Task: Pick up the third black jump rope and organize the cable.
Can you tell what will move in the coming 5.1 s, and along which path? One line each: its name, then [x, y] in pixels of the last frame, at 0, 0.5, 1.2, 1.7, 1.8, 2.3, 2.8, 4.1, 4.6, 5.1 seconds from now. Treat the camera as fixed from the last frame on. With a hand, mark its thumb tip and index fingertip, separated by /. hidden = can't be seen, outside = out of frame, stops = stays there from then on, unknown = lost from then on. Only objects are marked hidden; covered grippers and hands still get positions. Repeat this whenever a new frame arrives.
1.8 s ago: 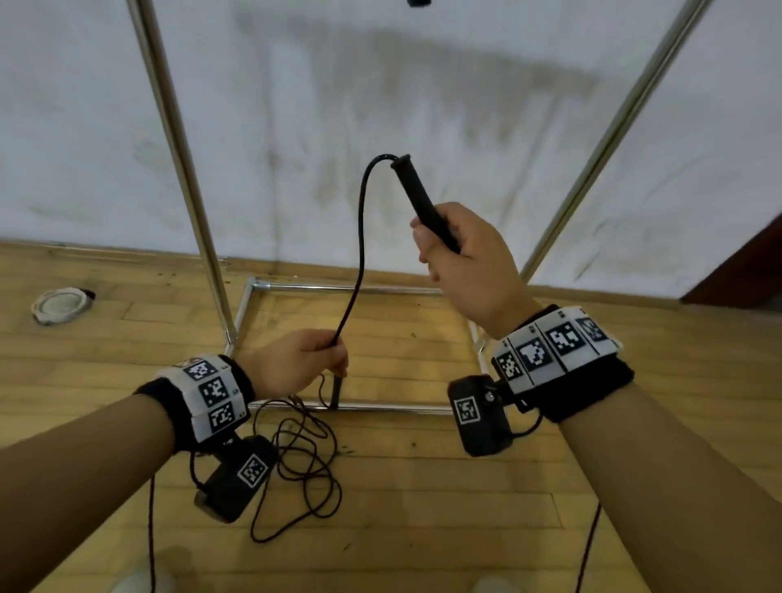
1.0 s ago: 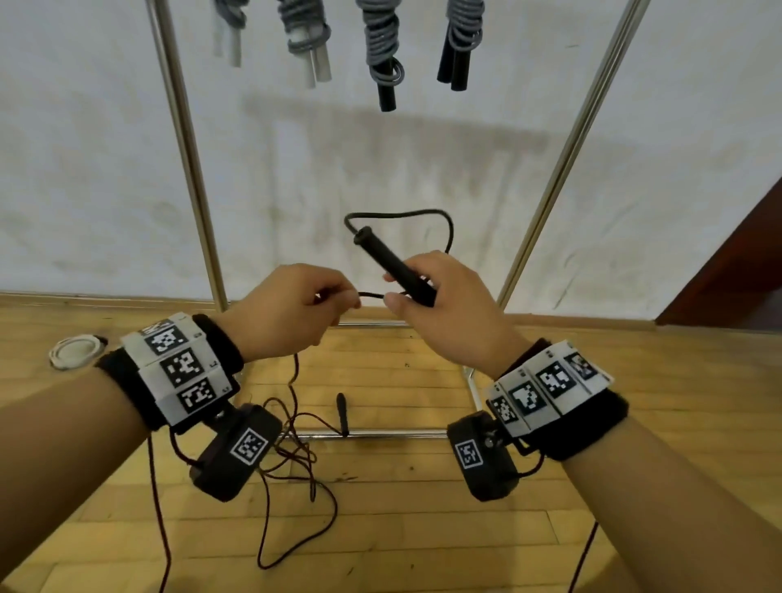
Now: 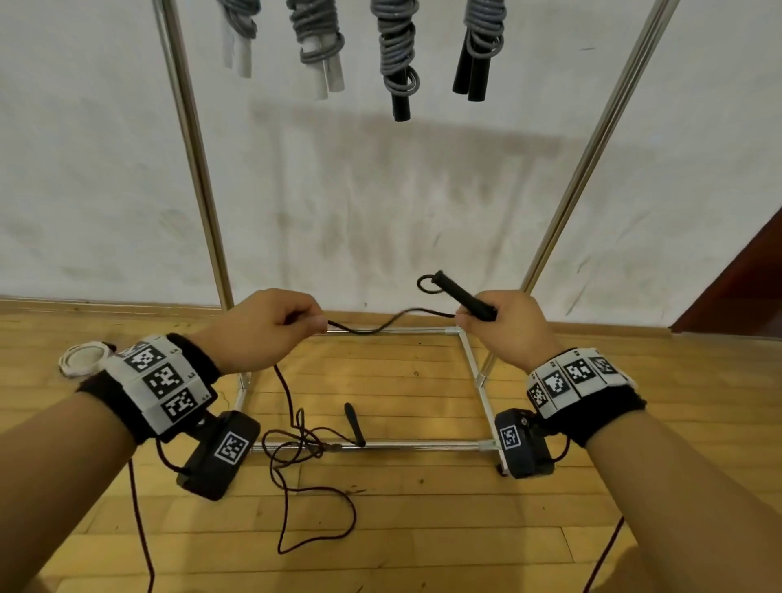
black jump rope: [464, 297] [398, 298] [463, 261] [444, 285] [423, 288] [406, 294] [464, 267] [422, 279] [438, 308] [385, 312]
left hand: [325, 313]/[324, 333] [372, 312]/[373, 340] [311, 352]/[304, 375] [345, 327]/[345, 346] [358, 326]/[359, 344] [358, 328]/[354, 348] [320, 361]/[320, 379] [340, 361]/[337, 373] [331, 345]/[328, 368] [362, 352]/[355, 359]
right hand: [456, 314]/[462, 321] [381, 316]/[383, 306] [444, 276]/[452, 292] [421, 318]/[444, 318] [408, 316]/[414, 312] [390, 315]/[397, 322] [448, 285]/[461, 300] [401, 298]/[411, 310] [430, 323]/[431, 326] [373, 331]/[382, 341]

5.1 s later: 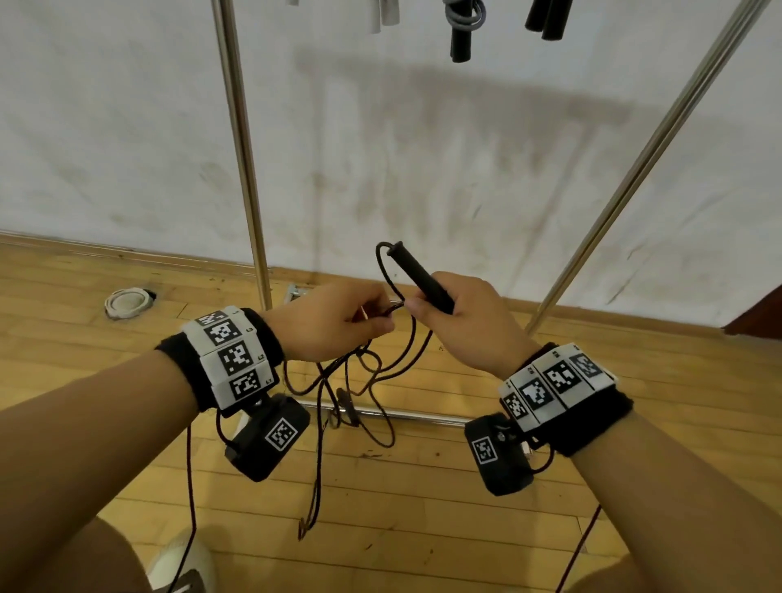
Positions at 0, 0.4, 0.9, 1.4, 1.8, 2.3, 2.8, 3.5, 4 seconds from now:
black jump rope: [422, 279] [455, 258] [484, 254] [455, 260] [508, 246] [429, 285] [435, 260] [488, 254] [413, 293]
left hand: [393, 318]/[385, 324] [365, 347]/[372, 335] [352, 321]/[354, 319] [400, 312]/[396, 332] [349, 341]/[345, 359] [390, 302]/[392, 322] [351, 316]/[349, 333] [329, 325]/[327, 343] [388, 300]/[388, 314]
right hand: [407, 298]/[416, 308] [435, 277]/[442, 288] [464, 270]/[470, 283] [437, 276]/[442, 286] [490, 262]/[493, 276] [416, 304]/[411, 283] [417, 283]/[425, 285] [479, 274]/[479, 281] [398, 314]/[400, 327]

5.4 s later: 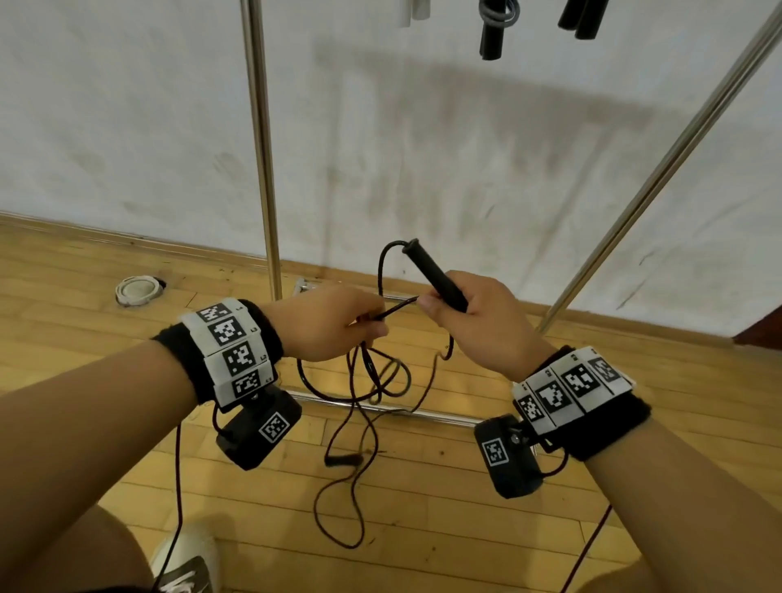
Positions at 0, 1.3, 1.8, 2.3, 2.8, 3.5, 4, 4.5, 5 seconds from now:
black jump rope: [436, 276] [424, 282] [508, 229] [483, 256] [468, 248] [464, 261] [470, 243] [534, 222] [433, 282]
left hand: [387, 323]/[373, 336] [403, 300]/[392, 319] [351, 317]/[344, 328] [385, 289]/[387, 309] [386, 289]/[385, 304] [390, 294]/[385, 310] [378, 315]/[373, 330] [362, 311]/[350, 331] [403, 312]/[398, 319]
right hand: [420, 296]/[429, 309] [407, 301]/[423, 317] [481, 244]/[486, 263] [458, 279]/[455, 267] [446, 267]/[453, 283] [443, 279]/[439, 272] [447, 260]/[452, 274] [509, 239]/[506, 231] [417, 302]/[431, 314]

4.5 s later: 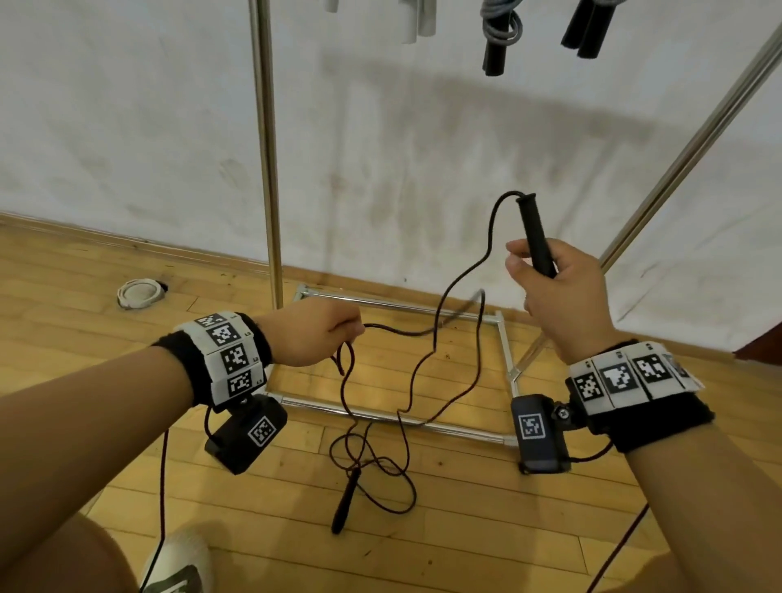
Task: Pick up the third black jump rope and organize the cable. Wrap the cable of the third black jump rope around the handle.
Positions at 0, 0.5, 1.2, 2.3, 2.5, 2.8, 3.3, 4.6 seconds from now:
black jump rope: [535, 236] [434, 294] [551, 231] [528, 228] [540, 234] [464, 278] [471, 256] [457, 267]
left hand: [362, 320]/[350, 341] [403, 323]/[398, 330] [355, 328]/[356, 317] [355, 338]/[347, 358] [354, 327]/[352, 349] [394, 310]/[393, 335] [371, 335]/[366, 354] [389, 314]/[381, 323]
right hand: [510, 252]/[507, 244] [417, 313]/[431, 326] [524, 240]/[524, 254] [503, 238]/[501, 256] [514, 248]/[510, 247] [445, 297]/[443, 292] [446, 274]/[456, 288] [452, 272]/[443, 285]

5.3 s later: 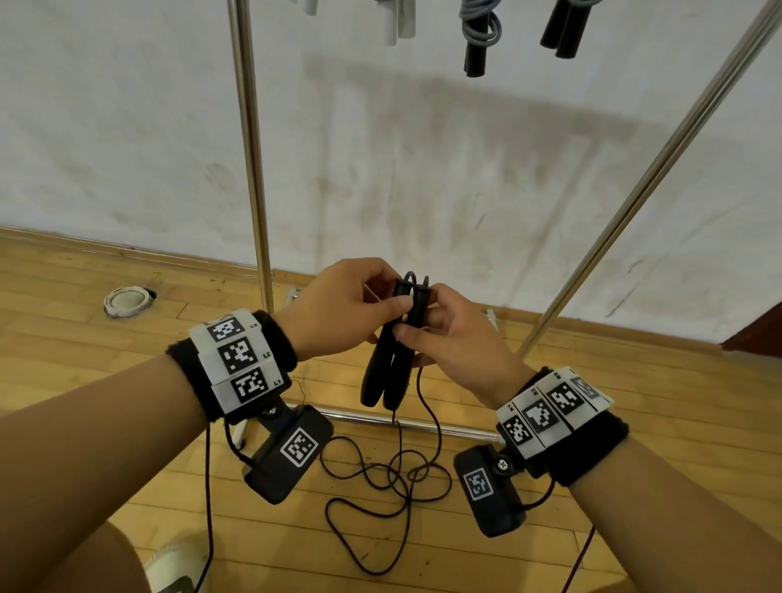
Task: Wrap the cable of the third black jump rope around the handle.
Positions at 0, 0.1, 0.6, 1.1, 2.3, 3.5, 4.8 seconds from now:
black jump rope: [397, 342] [397, 344] [400, 343] [427, 301] [392, 240] [419, 269] [424, 392]
left hand: [408, 295]/[406, 291] [407, 299]/[406, 295] [414, 301]/[412, 289] [417, 313]/[421, 319] [383, 268]/[382, 273] [425, 283]/[416, 308] [416, 405]/[393, 410]
right hand: [397, 327]/[402, 303] [395, 330]/[401, 303] [394, 329]/[393, 309] [422, 286]/[429, 273] [470, 267]/[457, 278] [400, 313]/[415, 322] [424, 376]/[433, 380]

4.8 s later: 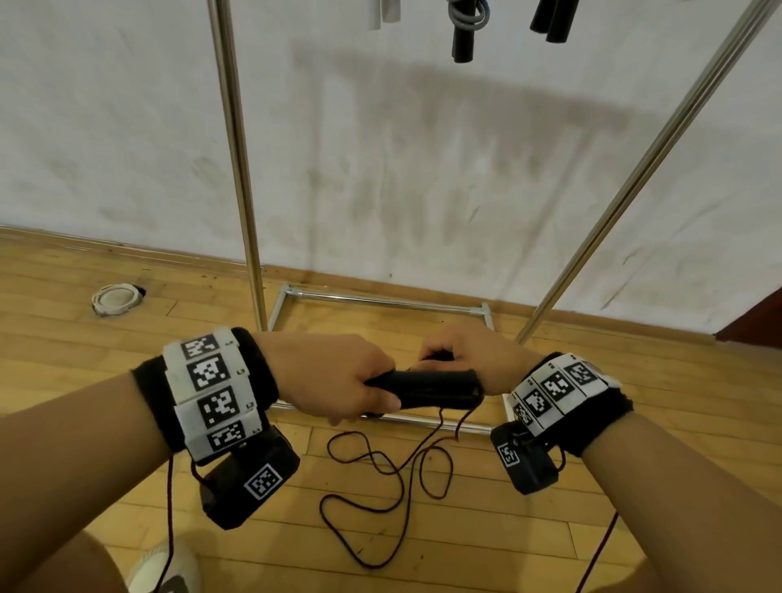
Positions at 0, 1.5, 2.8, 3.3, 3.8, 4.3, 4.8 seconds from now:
black jump rope: [413, 389] [403, 306] [403, 421] [378, 370] [391, 315] [404, 324] [413, 391]
left hand: [404, 403]/[381, 408] [399, 322]/[399, 337] [388, 432]/[372, 438] [367, 384]/[352, 394] [381, 333]/[375, 346] [393, 338]/[392, 348] [395, 409]/[386, 416]
right hand: [413, 373]/[423, 376] [404, 359]/[397, 355] [388, 385]/[418, 386] [381, 353]/[388, 376] [385, 337]/[397, 342] [407, 353]/[403, 358] [417, 397]/[426, 402]

